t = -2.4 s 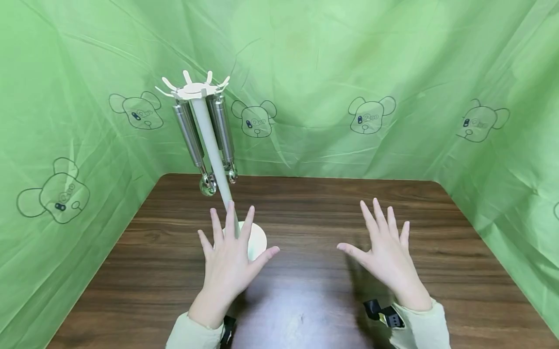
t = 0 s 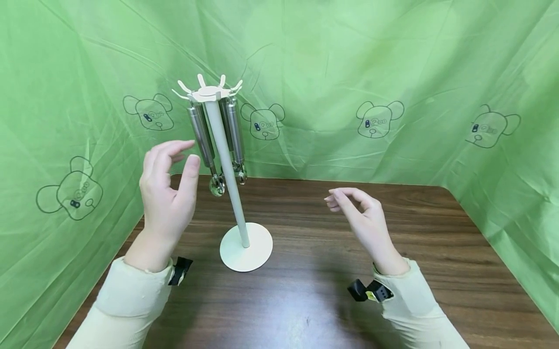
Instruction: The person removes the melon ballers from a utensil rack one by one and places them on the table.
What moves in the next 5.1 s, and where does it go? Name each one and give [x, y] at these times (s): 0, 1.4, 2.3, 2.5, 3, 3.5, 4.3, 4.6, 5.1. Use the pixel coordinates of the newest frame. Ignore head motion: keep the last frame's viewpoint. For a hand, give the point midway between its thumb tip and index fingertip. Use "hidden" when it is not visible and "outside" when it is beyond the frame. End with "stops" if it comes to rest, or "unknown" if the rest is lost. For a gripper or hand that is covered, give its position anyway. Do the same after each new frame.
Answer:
steel melon baller with oval scoop: hidden [232, 139] [232, 139] [232, 139] [232, 139] [229, 142] [250, 142] [271, 153] [292, 170]
left hand: [190, 148] [202, 81] [197, 82] [195, 81] [190, 81] stops
right hand: [332, 194] [291, 161] [261, 155] [251, 156] [237, 160] [225, 161] [242, 153] [262, 163] [285, 173]

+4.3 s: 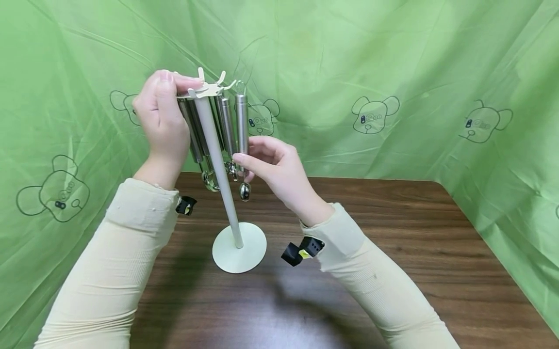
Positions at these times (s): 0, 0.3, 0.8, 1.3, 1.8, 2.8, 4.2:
steel melon baller with oval scoop: [243, 142] [265, 153] [285, 170] [297, 189] [299, 211] [299, 232] [298, 245]
right hand: [235, 152] [256, 162] [279, 171] [291, 189] [295, 208] [296, 230] [294, 242]

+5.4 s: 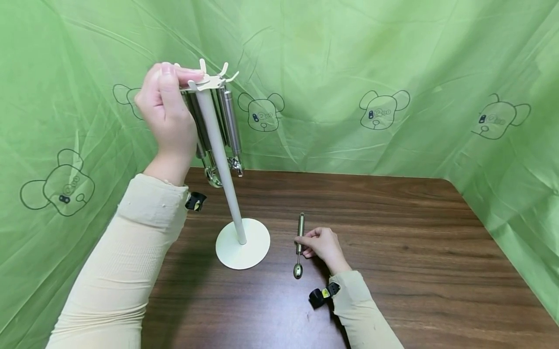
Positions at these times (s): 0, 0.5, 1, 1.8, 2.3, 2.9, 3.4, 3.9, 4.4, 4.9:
left hand: [180, 70] [180, 69] [181, 70] [179, 68] [189, 71] [198, 74] [196, 77] [193, 75] [184, 76] [176, 75]
right hand: [297, 241] [297, 242] [298, 241] [299, 241] [300, 234] [297, 230] [293, 230] [290, 221] [280, 205] [265, 188]

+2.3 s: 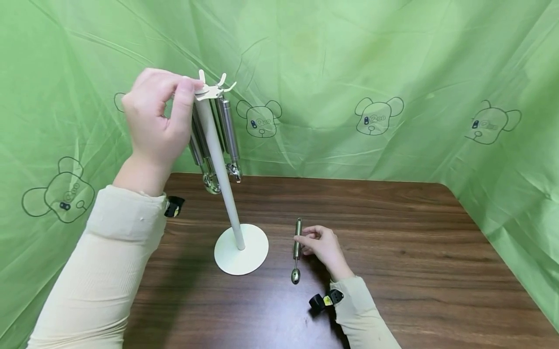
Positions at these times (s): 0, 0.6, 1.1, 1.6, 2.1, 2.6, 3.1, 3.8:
left hand: [189, 82] [197, 84] [195, 87] [193, 85] [184, 86] [177, 85] stops
right hand: [297, 237] [294, 233] [291, 234] [287, 225] [277, 209] [262, 193] [248, 167] [222, 151]

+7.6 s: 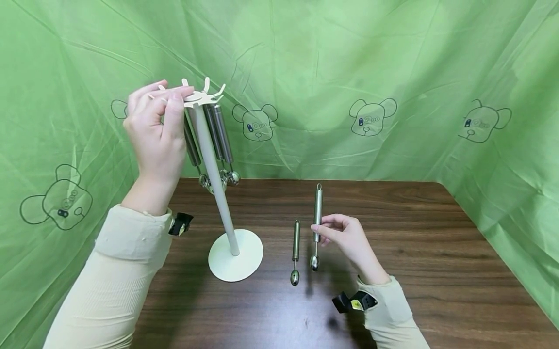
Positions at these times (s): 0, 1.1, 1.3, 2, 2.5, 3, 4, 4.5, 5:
steel melon baller with oval scoop: [317, 228] [312, 245] [310, 248] [308, 251] stops
left hand: [180, 91] [177, 90] [176, 90] [174, 89] [174, 88] [174, 89] [181, 92] [195, 95] [191, 96]
right hand: [315, 228] [309, 243] [307, 246] [305, 251] [304, 252] [304, 249] [311, 231] [303, 212] [288, 194]

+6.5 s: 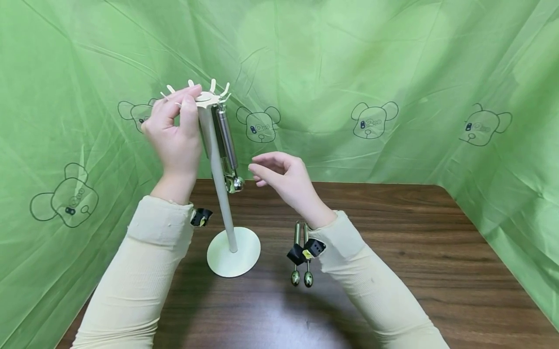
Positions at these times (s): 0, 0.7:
right hand: [250, 164] [226, 156]

